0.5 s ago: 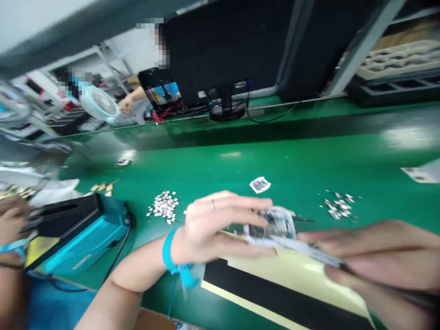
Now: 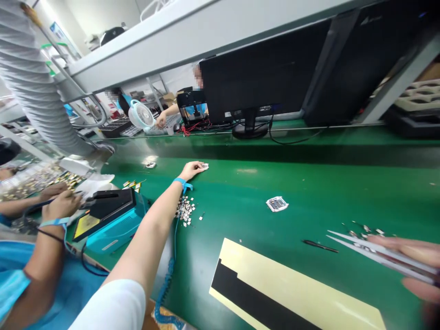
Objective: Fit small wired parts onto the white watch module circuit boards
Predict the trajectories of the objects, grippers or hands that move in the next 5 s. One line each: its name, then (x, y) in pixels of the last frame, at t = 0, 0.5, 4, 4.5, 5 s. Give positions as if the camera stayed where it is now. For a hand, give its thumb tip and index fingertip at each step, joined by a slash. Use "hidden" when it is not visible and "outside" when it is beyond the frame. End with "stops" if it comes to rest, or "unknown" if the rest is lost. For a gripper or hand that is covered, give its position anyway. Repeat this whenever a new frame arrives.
white watch module: (204, 167) (185, 163) stops
white watch module: (277, 204) (284, 204) (303, 255) (228, 163) (229, 168)
left hand: (208, 165)/(208, 161) (286, 218)/(284, 192) (302, 281)/(295, 262) (229, 167)/(225, 165) (257, 168)/(256, 159)

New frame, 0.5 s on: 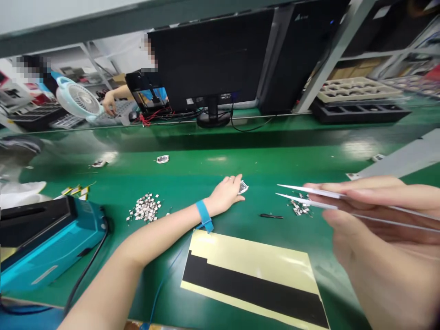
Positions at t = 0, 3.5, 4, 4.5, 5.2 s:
white watch module: (243, 187) (250, 236) (189, 154) (187, 161) (187, 161)
white watch module: hidden (353, 159) (353, 159) (353, 159) (338, 155)
white-tipped metal tweezers: (357, 205) hidden (379, 235) (384, 238) (384, 238)
left hand: (246, 199)/(243, 176) (249, 259)/(244, 242) (193, 158)/(188, 157) (219, 157)/(218, 148) (293, 200)/(299, 199)

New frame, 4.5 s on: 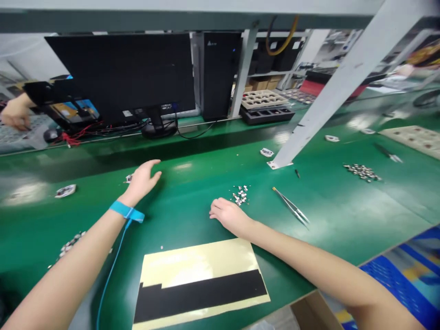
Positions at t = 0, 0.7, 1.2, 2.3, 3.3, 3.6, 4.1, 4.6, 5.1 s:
white watch module: (267, 152) (258, 152) (224, 218) (213, 216) (205, 214) (207, 218) stops
small white wired part: hidden hidden (222, 194) hidden (201, 220) hidden hidden hidden hidden
left hand: (163, 172)/(161, 163) (233, 197)/(238, 194) (222, 196)/(222, 196) (210, 226)/(216, 223) (199, 222)/(201, 223) (203, 220)/(206, 220) (203, 218)/(206, 217) (202, 219)/(206, 217) (205, 222)/(206, 225)
right hand: (210, 217)/(211, 214) (254, 154)/(258, 149) (226, 225)/(222, 212) (209, 203)/(214, 206) (211, 223)/(206, 211) (210, 227)/(209, 213) (210, 224)/(210, 219) (211, 220)/(212, 221) (211, 225)/(207, 209)

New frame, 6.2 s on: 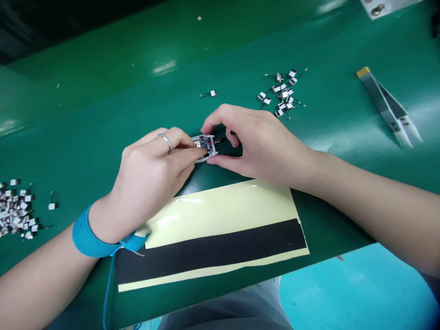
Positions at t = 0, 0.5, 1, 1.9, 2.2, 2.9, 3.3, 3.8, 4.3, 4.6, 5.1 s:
white watch module: (203, 148) (204, 148) (204, 148) (198, 149) (197, 149) (191, 148) (179, 143) (186, 151) (181, 155) (177, 156) (170, 153)
thin black pry stick: hidden hidden (229, 132) (219, 140) (212, 143) (225, 121) hidden hidden hidden (204, 132) hidden
left hand: (199, 157)/(206, 154) (200, 156)/(205, 155) (204, 157)/(204, 157) (191, 159)/(200, 159) (192, 159)/(195, 162) (192, 159)/(199, 146) (189, 156)/(187, 85) (199, 168)/(191, 100) (204, 173)/(185, 107) (203, 172)/(177, 104) (202, 171)/(175, 115)
right hand: (211, 159)/(208, 139) (212, 158)/(208, 140) (213, 146)/(208, 138) (208, 152)/(215, 145) (205, 154)/(213, 153) (216, 122)/(229, 126) (202, 136)/(203, 140) (202, 144)/(208, 148) (209, 134)/(189, 134) (197, 131)/(191, 137) (191, 141)/(192, 146)

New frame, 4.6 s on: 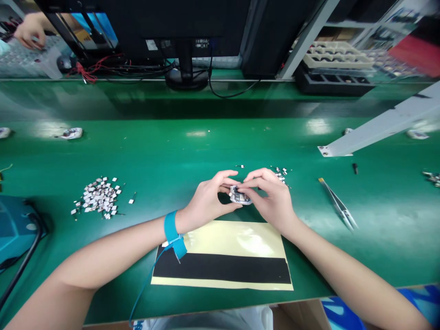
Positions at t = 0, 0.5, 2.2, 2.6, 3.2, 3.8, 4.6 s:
white watch module: (240, 195) (236, 193) hidden hidden (179, 181) stops
white watch module: (349, 131) (349, 131) hidden (317, 122) (254, 185) (250, 191) (255, 191)
small white wired part: (242, 166) (242, 166) hidden (242, 166) (237, 207) hidden hidden
left hand: (243, 205)/(240, 175) (241, 205)/(236, 177) (245, 166)/(249, 173) (240, 165)/(242, 168) (235, 205)/(237, 206) (236, 212)/(240, 211) (235, 196)/(237, 196)

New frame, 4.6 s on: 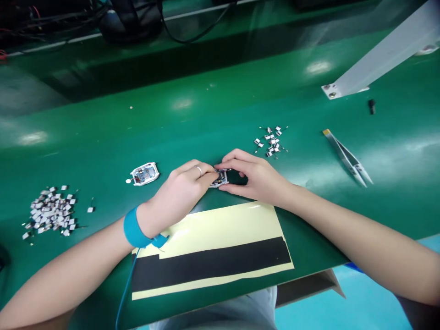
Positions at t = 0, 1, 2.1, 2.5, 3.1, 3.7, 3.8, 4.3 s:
thin black pry stick: hidden hidden hidden hidden (239, 171) (234, 179) (234, 179) (235, 170)
right hand: (221, 186)/(215, 170) (224, 185)/(217, 171) (225, 185)/(216, 170) (223, 186)/(216, 171) (233, 177)/(230, 176) (228, 179)/(232, 182) (228, 178)/(233, 182) (227, 173)/(235, 176)

